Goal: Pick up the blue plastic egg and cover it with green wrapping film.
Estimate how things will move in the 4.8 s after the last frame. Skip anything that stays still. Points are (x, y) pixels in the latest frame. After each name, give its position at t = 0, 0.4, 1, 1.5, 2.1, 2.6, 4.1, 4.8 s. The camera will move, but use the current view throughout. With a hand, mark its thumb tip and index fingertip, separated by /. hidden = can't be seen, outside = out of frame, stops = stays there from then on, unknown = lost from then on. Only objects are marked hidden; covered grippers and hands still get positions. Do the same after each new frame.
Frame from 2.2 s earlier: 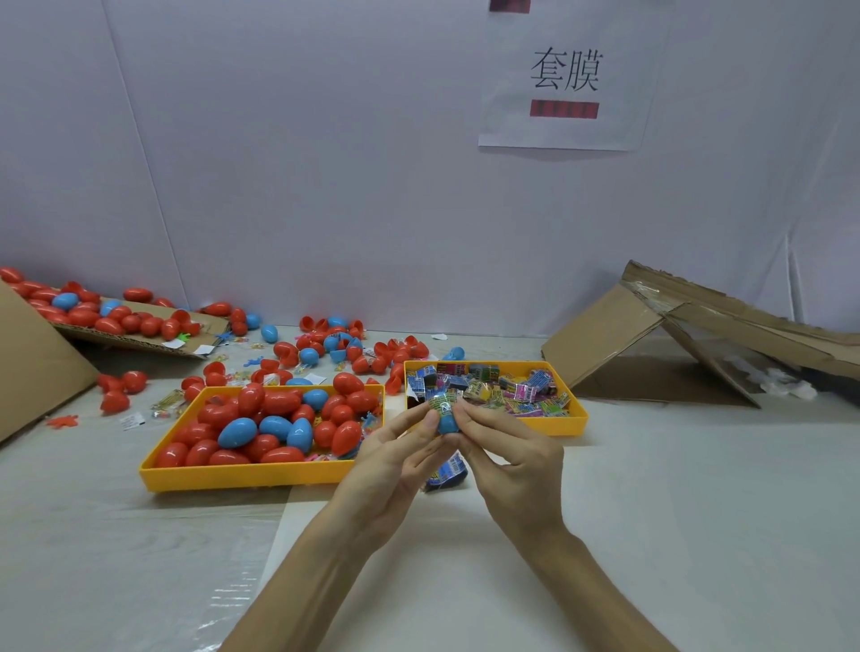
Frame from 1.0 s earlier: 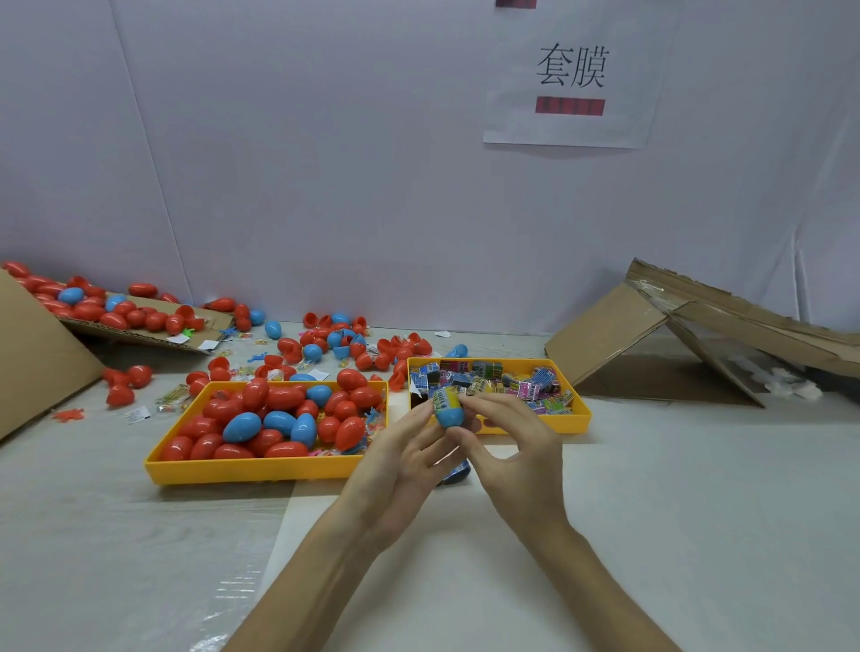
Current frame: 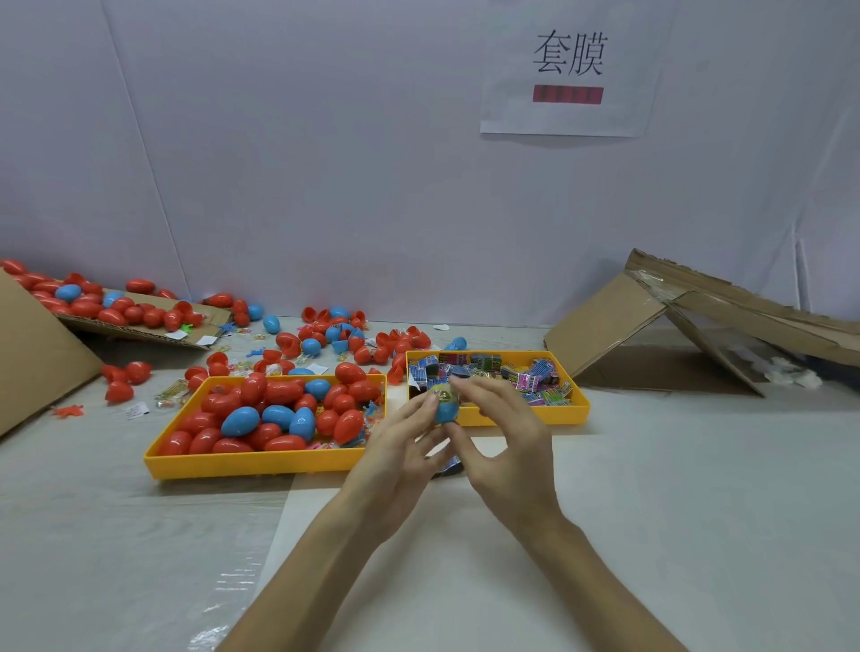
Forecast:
left hand: (438, 394)/(458, 388) (440, 395)/(456, 388) (431, 405)/(453, 388) (438, 404)/(454, 385) (463, 414)/(459, 380) (440, 398)/(460, 388) (454, 414)/(449, 404) (442, 408)/(442, 402)
right hand: (452, 422)/(454, 380) (458, 418)/(459, 388) (461, 413)/(463, 399) (475, 408)/(474, 409) (481, 408)/(480, 413) (467, 407)/(464, 409) (466, 404)/(473, 402) (458, 404)/(462, 401)

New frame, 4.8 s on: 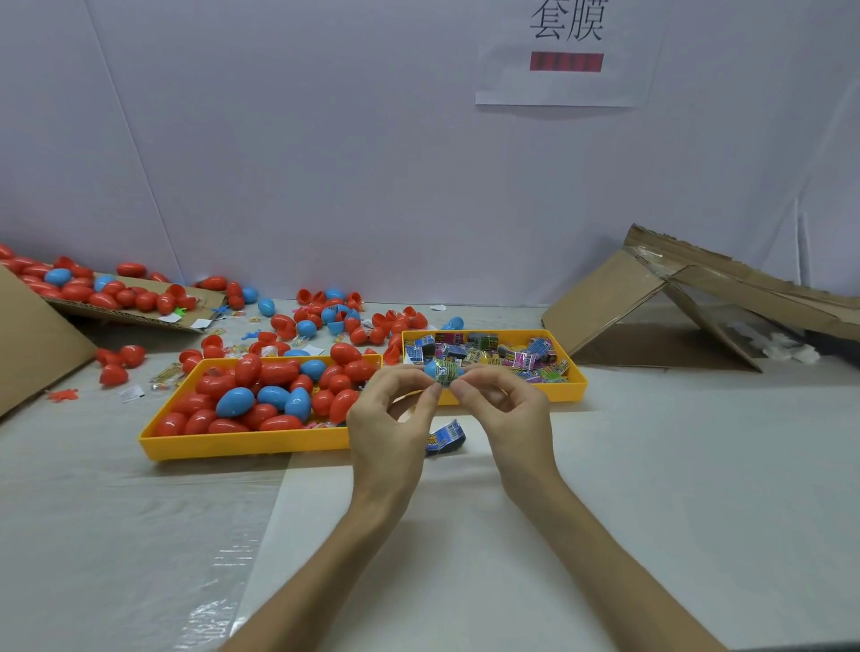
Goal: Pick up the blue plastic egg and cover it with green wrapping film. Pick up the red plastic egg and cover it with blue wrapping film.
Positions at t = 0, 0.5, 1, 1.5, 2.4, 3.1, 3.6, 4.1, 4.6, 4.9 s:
blue plastic egg: (442, 375) (449, 377) (452, 374) (453, 380) (489, 368) (743, 266) (743, 266) hidden hidden hidden
green wrapping film: (446, 375) (450, 377) (452, 374) (448, 380) (486, 367) hidden hidden hidden hidden hidden
blue wrapping film: (449, 434) (449, 434) (449, 434) (449, 434) (452, 434) (459, 440) (454, 441) (460, 440) (468, 414) (466, 416)
pink and black wrapping film strip: (431, 448) (431, 448) (431, 448) (431, 448) (438, 446) (437, 449) (435, 447) (436, 448) (450, 446) (446, 449)
left hand: (437, 386)/(436, 379) (436, 387)/(436, 383) (443, 375)/(426, 354) (442, 379)/(441, 366) (464, 439)/(468, 414) (451, 455)/(461, 414) (454, 454)/(457, 413) (454, 452)/(454, 414) (455, 395)/(461, 403) (452, 406)/(462, 413)
right hand: (453, 381)/(457, 378) (462, 379)/(463, 375) (468, 373)/(466, 361) (458, 379)/(458, 366) (496, 370)/(487, 368) (526, 359)/(511, 356) (453, 429)/(468, 436) (465, 422)/(471, 431) (466, 399)/(472, 403) (465, 392)/(463, 398)

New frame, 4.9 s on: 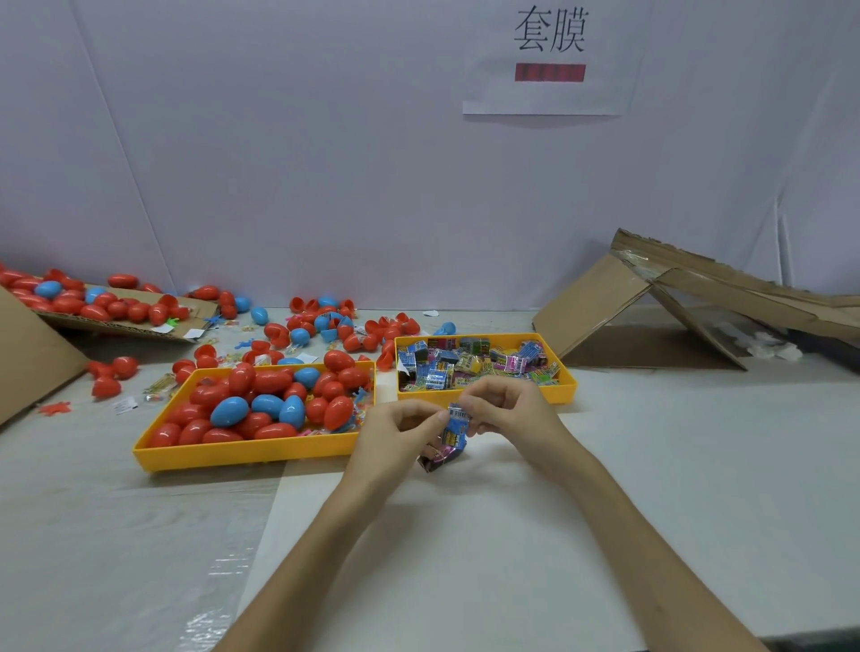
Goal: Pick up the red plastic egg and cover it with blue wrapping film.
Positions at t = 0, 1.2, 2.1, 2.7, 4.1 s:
red plastic egg: (339, 413) (339, 413) (339, 413) hidden (418, 377)
blue wrapping film: (457, 419) (445, 408) (442, 414) (451, 391) (455, 385)
left hand: (445, 410)/(454, 417) (427, 401)/(433, 401) (428, 409)/(436, 403) (365, 405)/(365, 381) (406, 364)/(423, 341)
right hand: (457, 396)/(455, 402) (456, 404)/(452, 403) (449, 405)/(441, 408) (461, 393)/(453, 386) (468, 387)/(453, 374)

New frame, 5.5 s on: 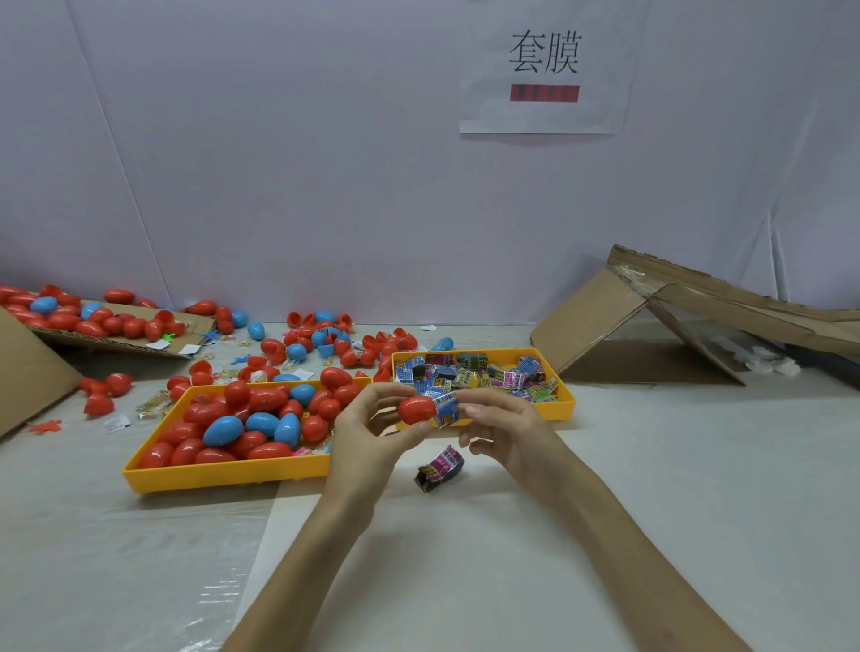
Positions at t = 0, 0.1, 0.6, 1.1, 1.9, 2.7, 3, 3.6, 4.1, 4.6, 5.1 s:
red plastic egg: (418, 410) (420, 410) (421, 418) (425, 424) (428, 429) (432, 422) stops
left hand: (434, 419)/(415, 389) (434, 417)/(416, 388) (433, 414)/(434, 392) (433, 422)/(436, 408) (444, 429)/(439, 414) (437, 423)/(436, 402) (437, 423)/(439, 405) (440, 428)/(447, 414) (430, 420)/(434, 402) (438, 425)/(446, 406) (434, 415)/(434, 402)
right hand: (460, 407)/(444, 396) (460, 407)/(443, 394) (459, 415)/(444, 402) (463, 419)/(453, 404) (448, 414)/(442, 412) (451, 418)/(450, 413) (450, 419)/(449, 414) (448, 422)/(448, 415) (452, 414)/(454, 408) (447, 419)/(447, 410) (447, 417)/(447, 384)

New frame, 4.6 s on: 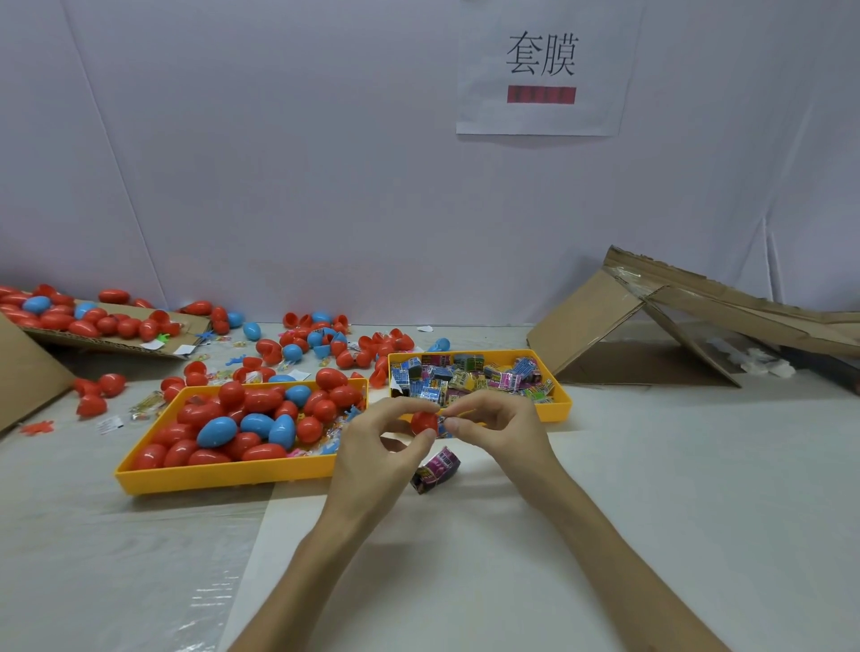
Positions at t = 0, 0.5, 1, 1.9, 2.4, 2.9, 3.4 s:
red plastic egg: (426, 423) (427, 419) (428, 413) (425, 403) stops
blue wrapping film: (443, 426) (439, 411) (435, 404) (422, 389) (425, 390) stops
left hand: (433, 427)/(442, 407) (429, 416)/(429, 403) (421, 410)/(421, 403) (413, 399)/(427, 392) (419, 400)/(433, 391) (414, 390)/(443, 390) (420, 398)/(447, 400)
right hand: (442, 420)/(442, 412) (443, 419)/(442, 386) (435, 418)/(452, 372) (430, 420)/(446, 373) (436, 421)/(446, 391) (433, 418)/(436, 379) (439, 417)/(443, 390)

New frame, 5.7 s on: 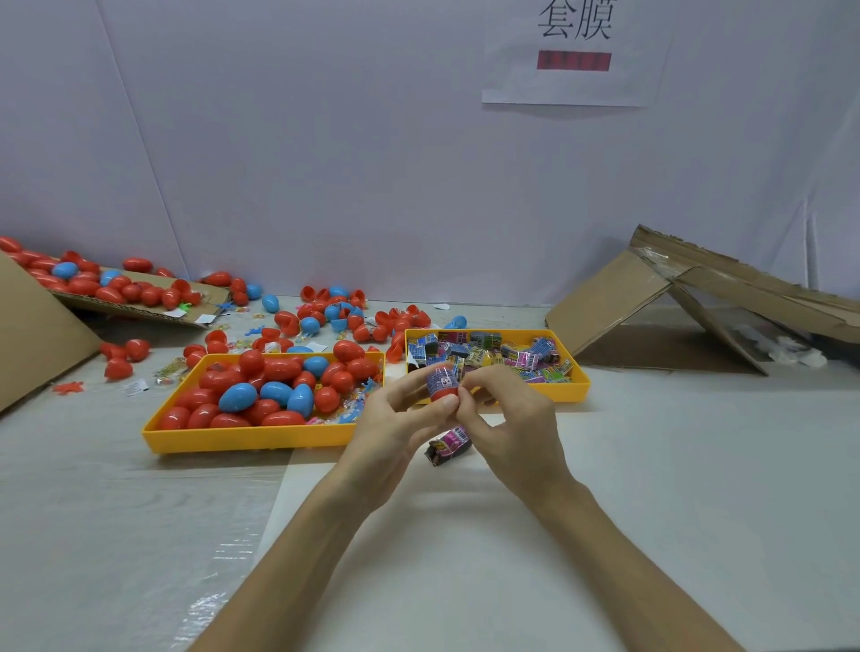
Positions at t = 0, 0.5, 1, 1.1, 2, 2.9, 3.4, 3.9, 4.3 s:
red plastic egg: (443, 384) (445, 386) (443, 382) (444, 381) (452, 384) (450, 389) (447, 393) (445, 393) (481, 362)
blue wrapping film: (442, 380) (445, 382) (445, 378) (444, 378) (450, 384) (447, 387) (443, 391) (440, 393) (484, 362)
left hand: (457, 401)/(454, 369) (459, 399)/(455, 373) (447, 399)/(443, 369) (445, 396)/(445, 368) (436, 375)/(434, 369) (432, 388)/(434, 387) (426, 388)/(436, 393) (423, 390)/(432, 397) (465, 415)/(456, 397)

